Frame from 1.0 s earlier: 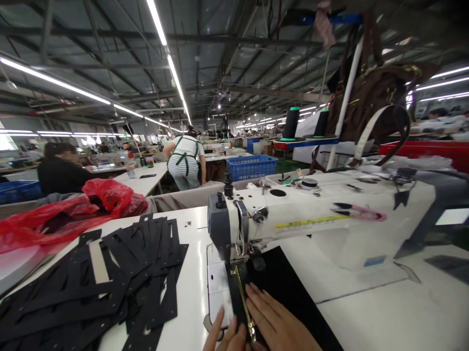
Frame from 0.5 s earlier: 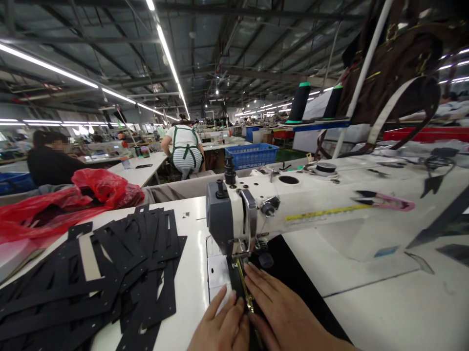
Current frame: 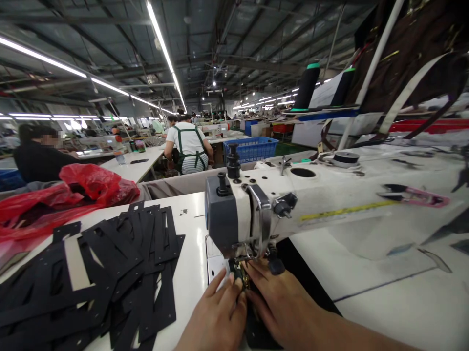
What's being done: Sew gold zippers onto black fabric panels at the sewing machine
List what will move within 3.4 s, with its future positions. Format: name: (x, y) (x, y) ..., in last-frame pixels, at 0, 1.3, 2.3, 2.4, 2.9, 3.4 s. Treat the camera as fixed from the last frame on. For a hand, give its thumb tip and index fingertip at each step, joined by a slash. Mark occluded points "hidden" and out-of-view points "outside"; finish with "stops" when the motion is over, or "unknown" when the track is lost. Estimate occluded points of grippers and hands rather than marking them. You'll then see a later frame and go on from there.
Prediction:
black fabric panel with gold zipper and trim: (282, 278) (281, 279) (277, 269) (277, 268) (275, 257) (271, 255)
left hand: (241, 303)/(248, 301) (239, 306)/(251, 304) (238, 304)/(246, 296) (237, 302)/(245, 296) (238, 287)/(241, 282) (233, 273)/(239, 278)
right hand: (256, 291)/(239, 267) (263, 326)/(243, 298) (260, 301)/(244, 282) (259, 299)/(243, 282) (255, 275)/(237, 272) (253, 277)/(239, 272)

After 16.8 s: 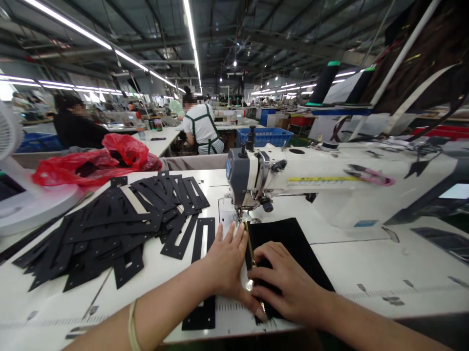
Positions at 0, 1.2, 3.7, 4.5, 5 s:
black fabric panel with gold zipper: (282, 258) (281, 250) (283, 256) (281, 256) (274, 238)
black slotted zipper trim strip: (202, 268) (215, 252) (255, 242) (257, 253) (251, 234)
left hand: (266, 314)/(249, 233) (198, 266)/(217, 255) (234, 251)/(248, 243) (238, 250)/(250, 243) (237, 232)/(247, 227)
right hand: (255, 287)/(253, 283) (255, 285)/(249, 234) (262, 256)/(254, 229) (256, 280)/(243, 241) (252, 255)/(241, 225)

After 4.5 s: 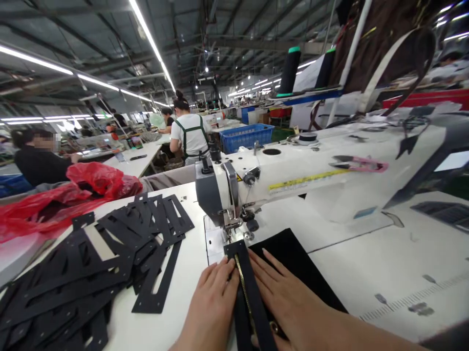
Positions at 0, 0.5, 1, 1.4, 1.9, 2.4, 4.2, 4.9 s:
black fabric panel with gold zipper: (282, 285) (271, 259) (273, 255) (272, 253) (272, 254) (273, 252) (274, 251) (266, 241)
black slotted zipper trim strip: (248, 297) (242, 270) (243, 266) (244, 266) (244, 268) (244, 269) (242, 261) (238, 246)
left hand: (229, 287)/(243, 272) (227, 260)/(238, 250) (230, 259)/(239, 248) (230, 260)/(239, 247) (231, 258)/(239, 250) (229, 255)/(240, 247) (231, 261)/(241, 254) (223, 253)/(237, 246)
right hand: (256, 330)/(234, 273) (248, 289)/(231, 250) (256, 272)/(231, 250) (257, 287)/(232, 249) (256, 286)/(233, 250) (253, 287)/(234, 246) (257, 288)/(245, 295) (248, 268)/(242, 275)

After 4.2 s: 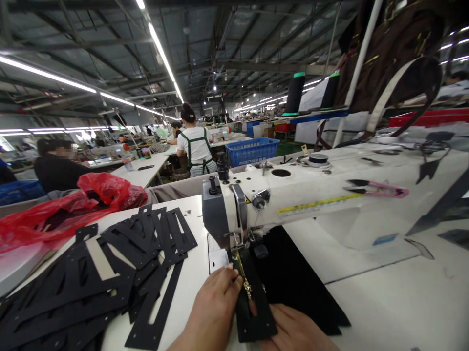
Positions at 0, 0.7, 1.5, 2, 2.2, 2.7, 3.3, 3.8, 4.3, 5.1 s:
black fabric panel with gold zipper: (286, 281) (276, 267) (273, 272) (275, 271) (278, 270) (277, 267) (273, 253) (270, 250) (265, 248) (270, 246)
black slotted zipper trim strip: (250, 291) (244, 271) (250, 278) (251, 279) (247, 279) (245, 275) (244, 261) (242, 260) (241, 259) (237, 256)
left hand: (237, 289)/(249, 282) (228, 278)/(244, 270) (241, 287)/(248, 280) (235, 289)/(249, 280) (232, 299)/(247, 288) (240, 294)/(249, 291) (233, 281)/(245, 280) (230, 277)/(241, 270) (234, 271)/(241, 267) (231, 266)/(237, 270)
right hand: (268, 328)/(252, 334) (257, 299)/(249, 308) (250, 264)/(248, 268) (257, 264)/(252, 263) (258, 309)/(247, 302) (256, 305)/(256, 315) (248, 280)/(249, 289) (252, 272)/(243, 276) (254, 268)/(247, 271) (246, 260)/(240, 266)

